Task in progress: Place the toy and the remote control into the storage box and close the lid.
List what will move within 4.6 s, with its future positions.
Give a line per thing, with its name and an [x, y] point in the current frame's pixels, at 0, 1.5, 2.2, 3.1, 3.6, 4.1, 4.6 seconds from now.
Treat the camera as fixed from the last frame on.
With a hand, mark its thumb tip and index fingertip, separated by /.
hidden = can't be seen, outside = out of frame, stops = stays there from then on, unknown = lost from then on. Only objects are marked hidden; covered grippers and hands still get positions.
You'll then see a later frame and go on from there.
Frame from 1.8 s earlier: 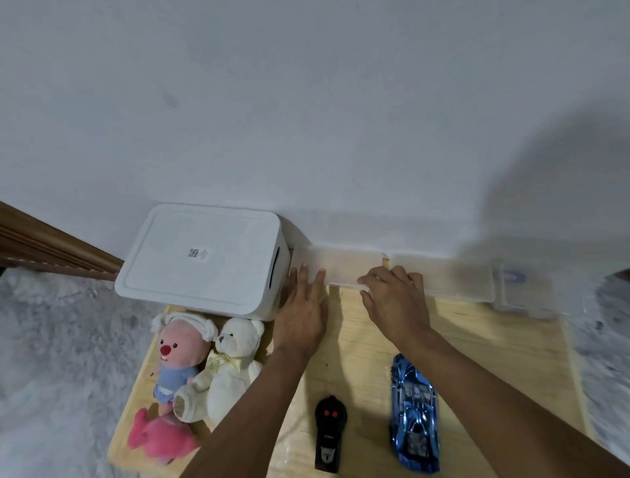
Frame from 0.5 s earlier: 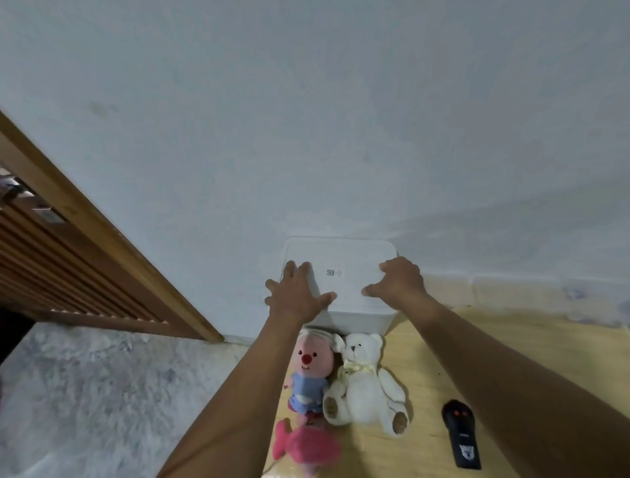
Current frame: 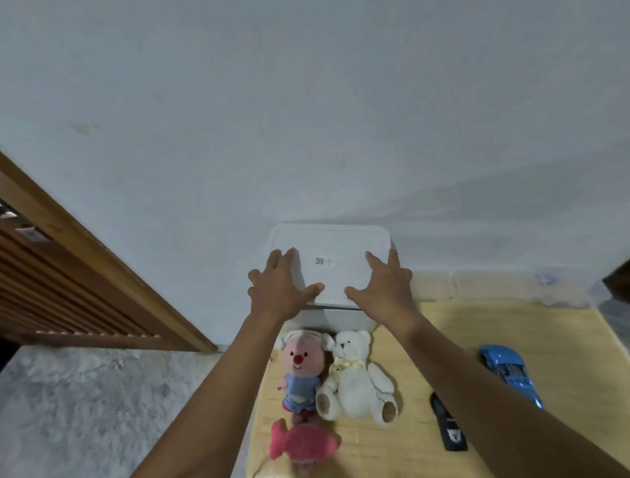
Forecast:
white plastic box lid: [326, 263] outside [586, 396] stops
pink plush doll in blue dress: [302, 368] [302, 368] [308, 359] [297, 300] [307, 270] [311, 288] [301, 280]
white teddy bear: [354, 379] [354, 379] [343, 375] [346, 279] [333, 273] [335, 288] [335, 277]
left hand: [322, 284]/[292, 251] [589, 377]/[581, 344] [317, 385]/[302, 341] [302, 313]/[286, 276] [304, 267]/[294, 247] [302, 275]/[300, 266] [335, 422]/[330, 394]
right hand: [348, 288]/[367, 257] [615, 411]/[625, 390] [345, 384]/[343, 348] [343, 300]/[361, 254] [337, 286]/[342, 262] [342, 286]/[338, 282] [428, 393]/[432, 368]

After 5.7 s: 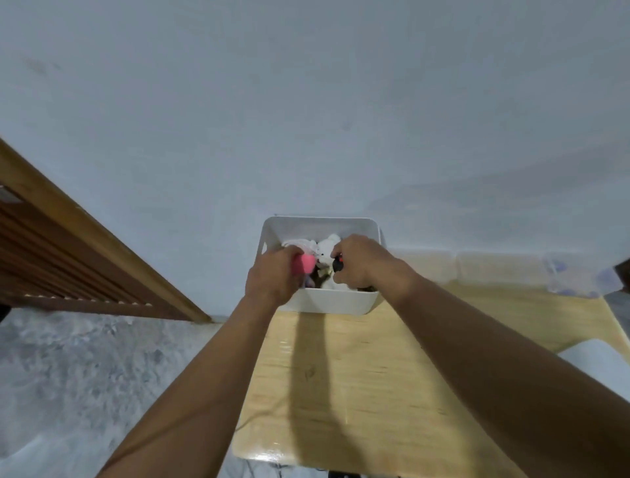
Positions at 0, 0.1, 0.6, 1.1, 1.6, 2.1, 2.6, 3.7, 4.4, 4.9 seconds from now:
white plastic box lid: [600, 365] [600, 365] [600, 365] [600, 365] outside outside outside [314, 250] stops
bright pink plush fish: [304, 263] [301, 264] [308, 281] [308, 281] [308, 281] [308, 281] [308, 281] hidden hidden hidden
black remote control: [339, 265] [335, 272] [337, 279] [351, 279] [351, 279] [351, 279] [351, 279] hidden hidden hidden
left hand: [302, 278]/[303, 254] [299, 278]/[298, 256] [296, 263]/[298, 258] [519, 314]/[519, 290] [593, 398]/[597, 351] [614, 407]/[616, 364] [551, 307]/[529, 259] [305, 266]/[284, 240] [288, 242]/[274, 222] [284, 246]/[281, 220]
right hand: [339, 275]/[334, 261] [336, 283]/[333, 267] [335, 261]/[326, 247] [586, 375]/[605, 341] outside outside [578, 335]/[612, 302] [323, 269]/[337, 237] [336, 248]/[355, 225] [336, 255]/[352, 231]

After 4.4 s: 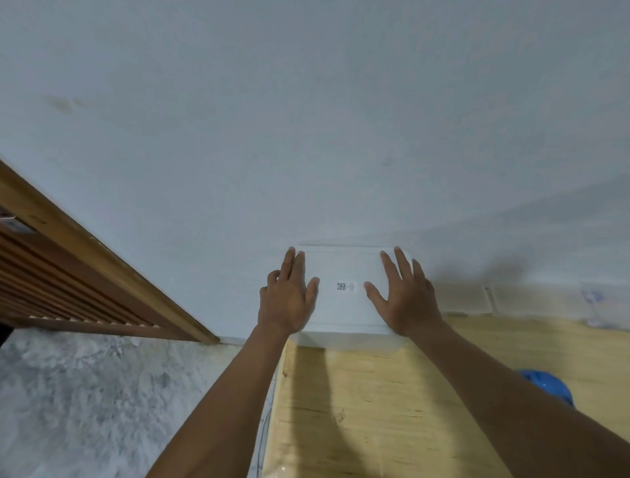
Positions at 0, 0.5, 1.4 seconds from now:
right hand: [368, 285]/[385, 257] [368, 292]/[382, 264] [371, 311]/[382, 279]

